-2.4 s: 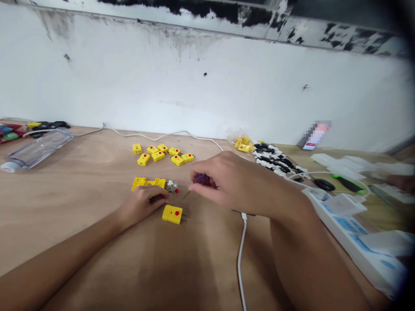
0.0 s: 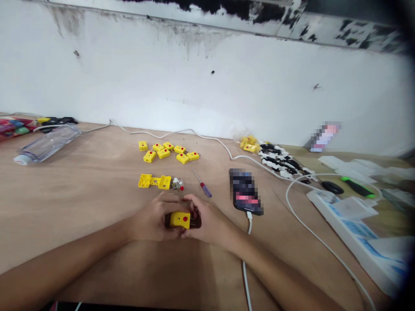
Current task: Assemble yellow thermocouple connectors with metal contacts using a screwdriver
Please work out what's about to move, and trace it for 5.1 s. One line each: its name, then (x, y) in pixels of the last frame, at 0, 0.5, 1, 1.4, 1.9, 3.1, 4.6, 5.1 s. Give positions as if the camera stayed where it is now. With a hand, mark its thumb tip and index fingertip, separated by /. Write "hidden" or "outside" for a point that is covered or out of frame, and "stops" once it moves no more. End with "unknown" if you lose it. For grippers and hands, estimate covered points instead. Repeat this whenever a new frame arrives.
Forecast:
purple and red screwdriver: (203, 186) (203, 186) (203, 186) (203, 186) (203, 186) (196, 200) (202, 193) (194, 198)
yellow connector cover: (179, 219) (160, 178) (158, 176) (152, 197) (158, 201) (157, 206) hidden hidden
left hand: (184, 230)/(193, 215) (163, 173)/(168, 176) (157, 171)/(164, 166) (155, 208)/(151, 201) (154, 209)/(164, 199) (163, 213)/(176, 208) (184, 222)/(186, 211) (184, 223)/(186, 212)
right hand: (183, 237)/(180, 202) (187, 225)/(184, 210) (185, 225)/(183, 209) (185, 225)/(182, 210) (185, 226)/(182, 209) (197, 206)/(192, 200) (202, 196)/(202, 185) (192, 201)/(189, 194)

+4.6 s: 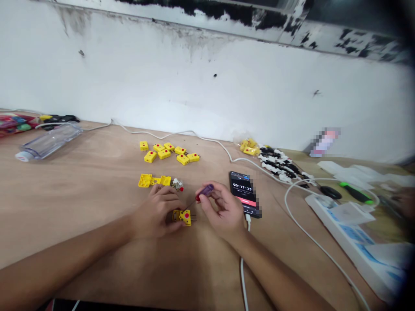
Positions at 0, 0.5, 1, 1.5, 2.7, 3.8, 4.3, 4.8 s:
purple and red screwdriver: (202, 194) (194, 199) (191, 195) (192, 198) (184, 202) (189, 202) stops
right hand: (202, 197)/(202, 186) (192, 201)/(190, 194) (189, 195)/(178, 187) (192, 200)/(186, 194) (185, 202)/(181, 194) (183, 205)/(177, 187) (185, 201)/(181, 190) (191, 194)/(182, 182)

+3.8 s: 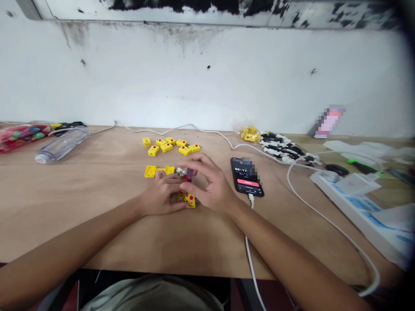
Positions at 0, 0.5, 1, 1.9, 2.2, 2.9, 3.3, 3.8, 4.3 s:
right hand: (185, 181)/(178, 165) (186, 178)/(181, 168) (191, 172)/(182, 160) (187, 178)/(182, 170) (189, 175)/(182, 165) (191, 173)/(183, 163) (187, 180)/(185, 174) (191, 173)/(183, 161) (193, 171)/(184, 160)

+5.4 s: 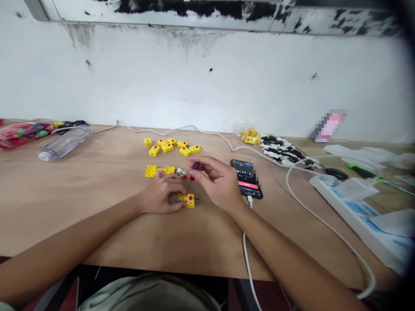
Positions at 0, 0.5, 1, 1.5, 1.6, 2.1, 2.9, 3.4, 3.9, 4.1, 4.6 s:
left hand: (184, 204)/(184, 198) (184, 205)/(185, 198) (184, 188)/(183, 191) (176, 189)/(177, 191) (177, 189)/(178, 191) (185, 208)/(188, 195) (183, 205)/(187, 197) (182, 200)/(186, 199) (184, 200)/(186, 201) (179, 197)/(186, 197) (169, 198)/(179, 183)
right hand: (193, 171)/(189, 163) (197, 169)/(189, 160) (203, 163)/(199, 155) (196, 172)/(192, 164) (195, 173)/(191, 165) (188, 180)/(186, 173) (193, 175)/(180, 166) (190, 181)/(186, 176) (193, 178)/(184, 170) (187, 185)/(186, 178) (193, 179)/(185, 171)

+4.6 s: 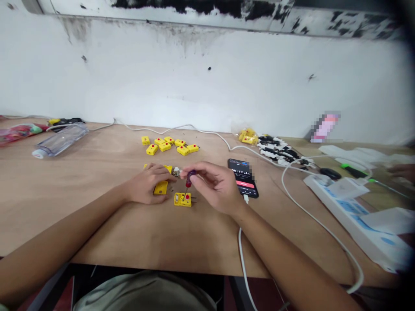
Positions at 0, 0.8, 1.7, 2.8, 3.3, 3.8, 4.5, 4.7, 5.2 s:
purple and red screwdriver: (189, 181) (190, 180) (188, 179) (190, 180) (192, 177) (202, 170) (198, 173) stops
left hand: (166, 197)/(176, 182) (182, 198)/(183, 200) (183, 199)/(184, 201) (181, 200)/(184, 201) (181, 199)/(181, 200) (173, 187)/(172, 190) (164, 195)/(173, 185) (167, 197)/(176, 186) (173, 192)/(174, 194)
right hand: (190, 178)/(181, 170) (187, 183)/(181, 176) (191, 176)/(181, 167) (190, 177)/(183, 175) (192, 177)/(182, 166) (201, 164)/(198, 151) (196, 169)/(193, 157) stops

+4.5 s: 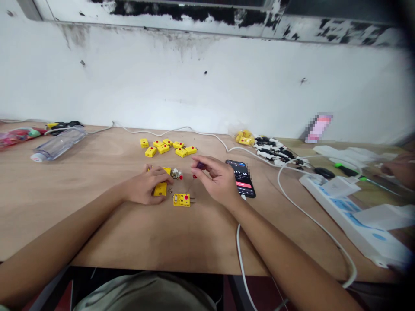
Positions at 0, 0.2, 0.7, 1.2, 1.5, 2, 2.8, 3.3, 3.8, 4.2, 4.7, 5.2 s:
left hand: (164, 197)/(172, 186) (166, 198)/(175, 187) (172, 193)/(173, 196) (187, 209)/(189, 196) (186, 207)/(188, 196) (186, 207)/(184, 199) (184, 207)/(184, 198) (183, 207)/(185, 197) (184, 209)/(184, 198) (184, 210)/(184, 198) (186, 193)/(188, 196) (187, 193)/(186, 194)
right hand: (194, 170)/(191, 158) (195, 170)/(190, 159) (195, 170)/(190, 159) (193, 175)/(185, 166) (189, 177)/(184, 169) (195, 169)/(183, 166) (191, 171)/(189, 166) (191, 171)/(189, 168) (190, 172)/(185, 162) (193, 170)/(185, 161) (193, 173)/(184, 167) (194, 171)/(187, 161)

